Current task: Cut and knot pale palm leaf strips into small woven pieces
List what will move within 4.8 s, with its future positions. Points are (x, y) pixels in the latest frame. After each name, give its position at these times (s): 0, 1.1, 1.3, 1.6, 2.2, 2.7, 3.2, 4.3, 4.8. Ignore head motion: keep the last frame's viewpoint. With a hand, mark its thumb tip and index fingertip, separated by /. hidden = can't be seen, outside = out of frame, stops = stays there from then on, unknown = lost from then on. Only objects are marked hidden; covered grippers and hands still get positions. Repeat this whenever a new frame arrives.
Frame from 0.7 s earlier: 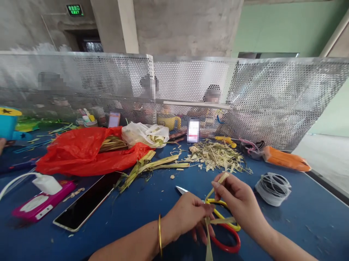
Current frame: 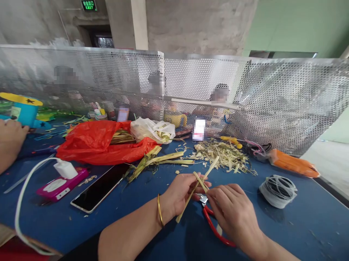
pale knotted palm leaf strips: (202, 183) (207, 187) (207, 185) (204, 181) (209, 179) (210, 184) (207, 181) (204, 187) (204, 190)
left hand: (203, 174)/(206, 180) (216, 190)/(216, 187) (214, 185)/(215, 184) (213, 180)/(209, 178) (216, 186)/(214, 186) (220, 191)/(217, 190) (210, 180)/(209, 179) (206, 188)/(208, 188) (207, 193)/(210, 197)
right hand: (211, 195)/(209, 201) (207, 200)/(203, 204) (212, 182)/(212, 186) (211, 179)/(209, 187) (214, 178)/(212, 185) (214, 179)/(219, 189) (216, 186)/(212, 181) (208, 187)/(211, 196) (207, 188)/(210, 190)

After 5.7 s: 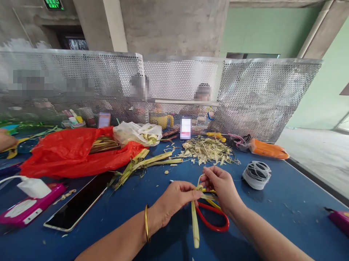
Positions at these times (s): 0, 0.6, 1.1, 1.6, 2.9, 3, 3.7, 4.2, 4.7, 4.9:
pale knotted palm leaf strips: (198, 191) (190, 182) (191, 184) (191, 182) (184, 180) (185, 181) (186, 182) (193, 192) (192, 193) (195, 198)
left hand: (202, 194)/(201, 203) (193, 181)/(192, 193) (196, 185)/(194, 192) (196, 183)/(194, 189) (191, 174)/(188, 181) (190, 175)/(188, 182) (191, 178)/(189, 183) (199, 189)/(196, 197) (199, 190)/(197, 200) (200, 191)/(196, 206)
right hand: (202, 167)/(204, 175) (196, 179)/(197, 184) (199, 178)/(200, 185) (206, 173)/(200, 177) (192, 189)/(193, 188) (193, 187)/(197, 195) (196, 176)/(195, 187) (198, 176)/(201, 184) (208, 166)/(209, 166) (200, 176)/(199, 179)

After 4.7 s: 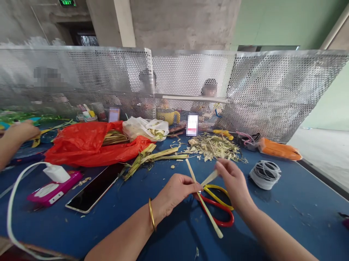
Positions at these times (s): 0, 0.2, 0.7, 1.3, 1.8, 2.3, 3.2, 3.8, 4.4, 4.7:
pale knotted palm leaf strips: (198, 188) (201, 192) (204, 194) (199, 189) (193, 176) (195, 179) (193, 178) (198, 184) (195, 178) (193, 177)
left hand: (205, 185)/(203, 194) (206, 186)/(202, 200) (207, 196)/(205, 207) (205, 184)/(200, 193) (195, 170)/(198, 178) (202, 179)/(199, 181) (197, 175)/(197, 175) (203, 181)/(203, 186) (196, 172)/(199, 183) (196, 176)/(196, 176)
right hand: (215, 162)/(216, 163) (206, 171)/(206, 175) (201, 177)/(206, 186) (204, 181)/(204, 189) (210, 182)/(201, 178) (194, 205)/(193, 217) (200, 190)/(200, 201) (203, 174)/(201, 179) (206, 172)/(201, 170) (212, 165)/(204, 170)

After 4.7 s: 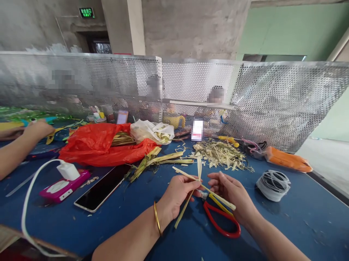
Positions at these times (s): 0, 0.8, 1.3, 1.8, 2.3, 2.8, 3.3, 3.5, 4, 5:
pale knotted palm leaf strips: (199, 183) (207, 197) (209, 197) (201, 177) (202, 175) (201, 183) (200, 180) (199, 181) (199, 182) (203, 188)
left hand: (203, 182)/(202, 182) (217, 198)/(212, 210) (212, 194)/(209, 206) (200, 172)/(203, 175) (196, 174)/(202, 174) (203, 180)/(204, 179) (201, 178)/(203, 177) (202, 181)/(203, 179) (201, 177)/(202, 184) (208, 189)/(206, 186)
right hand: (219, 172)/(210, 177) (207, 188)/(206, 191) (213, 182)/(212, 172) (199, 194)/(203, 198) (207, 186)/(212, 198) (203, 194)/(207, 205) (207, 190)/(214, 201) (205, 193)/(211, 205) (211, 188)/(208, 190) (197, 206)/(197, 210)

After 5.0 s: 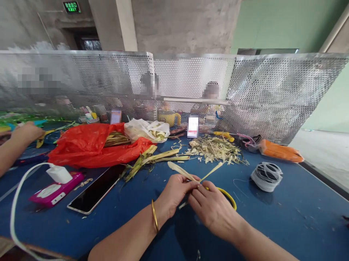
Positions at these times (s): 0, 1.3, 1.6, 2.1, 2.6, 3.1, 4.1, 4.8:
pale knotted palm leaf strips: (198, 183) (202, 190) (197, 184) (194, 180) (198, 184) (193, 178) (203, 185) (198, 178)
left hand: (203, 184)/(201, 181) (207, 191)/(209, 204) (202, 180)/(203, 187) (200, 178)/(200, 175) unknown
right hand: (192, 201)/(192, 205) (213, 172)/(216, 180) (204, 188)/(201, 190) (200, 191)/(194, 192) (200, 189)/(198, 193) (202, 180)/(205, 185) (207, 179)/(210, 188) (208, 174)/(204, 178)

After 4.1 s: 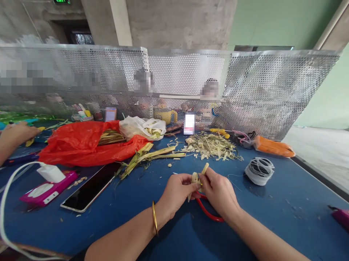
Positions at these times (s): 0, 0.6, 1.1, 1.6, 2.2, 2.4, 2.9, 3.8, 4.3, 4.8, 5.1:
pale knotted palm leaf strips: (197, 181) (192, 173) (194, 177) (196, 181) (204, 194) (204, 193) (202, 193) (193, 182) (189, 175) (190, 177) (187, 172)
left hand: (206, 182)/(202, 182) (197, 176)/(195, 174) (199, 178)/(198, 176) (196, 183)/(199, 182) (203, 202)/(204, 207) (208, 200)/(207, 206) (209, 201)/(204, 209) (204, 184)/(199, 193) (200, 178)/(196, 185) (196, 175)/(195, 179) (190, 166)/(192, 175)
right hand: (201, 175)/(204, 183) (202, 170)/(198, 173) (197, 177)/(204, 187) (199, 180)/(203, 184) (201, 171)/(207, 180) (203, 167)/(206, 177) (201, 173)/(200, 179) (207, 168)/(205, 166) (190, 194)/(190, 199) (189, 213)/(184, 216) (196, 186)/(194, 182)

